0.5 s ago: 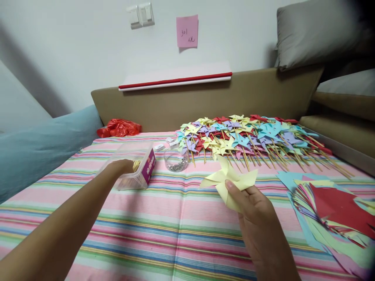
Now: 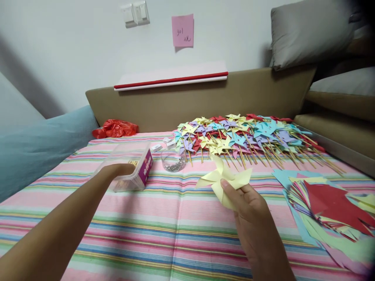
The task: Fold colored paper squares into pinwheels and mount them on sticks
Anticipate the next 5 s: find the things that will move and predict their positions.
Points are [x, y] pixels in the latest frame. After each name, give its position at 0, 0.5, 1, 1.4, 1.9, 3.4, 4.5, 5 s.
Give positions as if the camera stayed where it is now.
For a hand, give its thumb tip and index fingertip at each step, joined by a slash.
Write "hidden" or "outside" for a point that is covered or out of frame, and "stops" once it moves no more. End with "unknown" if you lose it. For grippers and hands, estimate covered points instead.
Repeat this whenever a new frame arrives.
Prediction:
yellow paper pinwheel: [224, 180] [223, 180] [211, 210] [203, 218] [204, 215] [172, 166] [198, 146] [186, 128]
wooden stick: hidden hidden [191, 189] [200, 196] [202, 197] [175, 190] hidden hidden
right hand: [218, 183]/[222, 171] [220, 183]/[220, 171] [211, 211]/[214, 209] [206, 217]/[202, 216] [206, 214]/[204, 215] [205, 189]/[203, 185] [201, 153]/[203, 163] [189, 127]/[193, 125]

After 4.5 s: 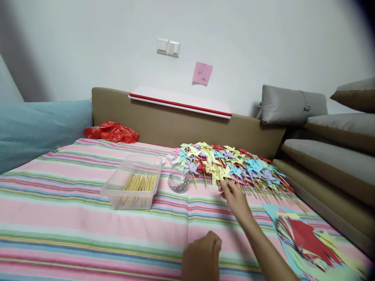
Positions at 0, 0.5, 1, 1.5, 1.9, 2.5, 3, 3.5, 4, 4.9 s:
yellow paper pinwheel: [217, 173] [193, 150] hidden hidden hidden hidden hidden hidden hidden hidden
red paper square: [309, 240] [309, 240] [309, 240] [309, 240] [309, 240] [309, 240] [309, 240] [308, 234] [325, 232] [342, 224]
right hand: [221, 180]/[219, 189] [197, 150]/[200, 148] [262, 198]/[262, 194] [301, 237]/[296, 225] [305, 239]/[297, 224] [312, 249]/[302, 233] [316, 251]/[301, 234] [316, 242]/[313, 247] [336, 233]/[335, 227] [349, 228]/[356, 216]

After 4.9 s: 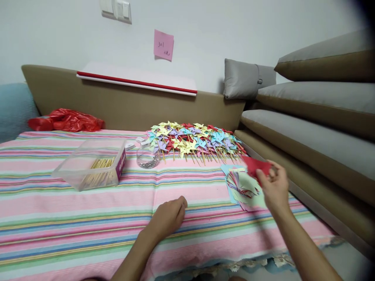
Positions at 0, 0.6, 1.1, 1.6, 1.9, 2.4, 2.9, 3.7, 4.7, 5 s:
red paper square: [257, 167] [164, 181] [161, 181] [158, 177] [160, 175] [166, 175] [166, 175] [166, 176] [166, 193] [166, 186]
left hand: [185, 204]/[187, 207] [163, 180]/[164, 176] [159, 177]/[160, 175] [160, 179]/[157, 173] [161, 180]/[160, 177] [166, 182]/[167, 180] [167, 181]/[167, 179] [167, 182]/[166, 180] [164, 197]/[165, 184] [162, 190]/[161, 176]
right hand: [256, 168]/[264, 160] [171, 174]/[177, 164] [175, 178]/[181, 167] [173, 188]/[169, 180] [167, 188]/[164, 188] [171, 181]/[171, 182] [170, 181]/[170, 182] [169, 181]/[178, 172] [165, 193]/[166, 190] [168, 184]/[170, 179]

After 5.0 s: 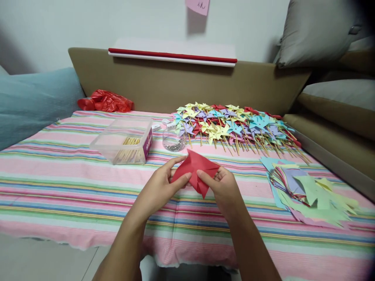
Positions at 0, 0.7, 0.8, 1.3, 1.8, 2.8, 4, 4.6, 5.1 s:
red paper square: [195, 171] [200, 160] [200, 161] [186, 158] [187, 159] [193, 159] [194, 160] [195, 165] [203, 168]
left hand: [192, 175]/[188, 159] [197, 163]/[193, 165] [197, 163]/[192, 165] [185, 158]/[181, 167] [188, 160]/[181, 170] [193, 163]/[183, 175] [193, 164]/[183, 175] [191, 167]/[178, 178] [192, 168]/[187, 170]
right hand: [198, 169]/[200, 164] [204, 162]/[207, 157] [203, 162]/[207, 157] [203, 174]/[206, 159] [194, 171]/[193, 171] [195, 168]/[199, 169] [196, 168]/[199, 169] [196, 170]/[197, 162] [200, 169]/[198, 168]

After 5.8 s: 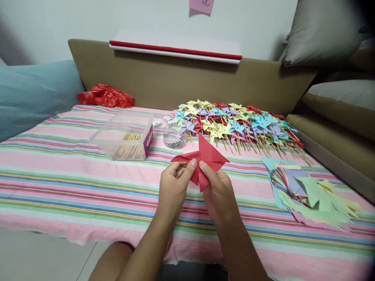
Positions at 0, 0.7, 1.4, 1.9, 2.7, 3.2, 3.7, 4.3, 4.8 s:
red paper square: [200, 160] [187, 157] [194, 159] [195, 159] [196, 159] [197, 160] [197, 159] [195, 172] [206, 160]
left hand: [199, 161]/[196, 168] [187, 156]/[185, 165] [193, 160]/[189, 169] [194, 160]/[189, 169] [195, 161]/[190, 169] [196, 161]/[192, 168] [196, 161]/[188, 172] [194, 174]/[181, 184] [204, 167]/[200, 162]
right hand: [201, 161]/[197, 159] [194, 173]/[192, 173] [197, 166]/[201, 164] [197, 166]/[201, 163] [199, 166]/[201, 164] [199, 165]/[203, 162] [199, 166]/[213, 157] [193, 175]/[191, 172] [206, 160]/[202, 161]

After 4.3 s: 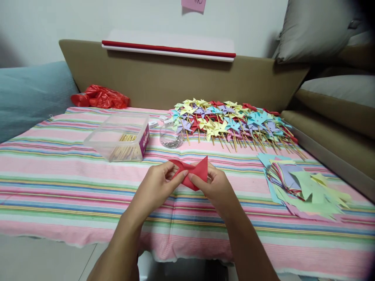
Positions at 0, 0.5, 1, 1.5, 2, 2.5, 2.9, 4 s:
red paper square: [190, 172] [200, 159] [187, 160] [186, 159] [187, 159] [190, 160] stops
left hand: [189, 174]/[177, 184] [199, 166]/[195, 161] [187, 158]/[184, 160] [187, 159]/[183, 163] [190, 160]/[184, 165] [192, 161]/[186, 167] stops
right hand: [189, 174]/[186, 172] [201, 159]/[197, 160] [208, 158]/[209, 150] [190, 171]/[188, 170] [196, 165]/[196, 166] stops

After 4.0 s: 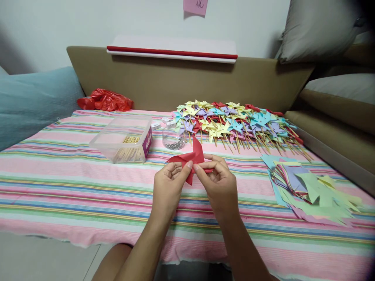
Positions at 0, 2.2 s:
red paper square: [193, 161] [115, 133]
left hand: [196, 163]/[190, 167] [113, 133]/[115, 137]
right hand: [196, 166]/[198, 168] [176, 158]/[175, 152]

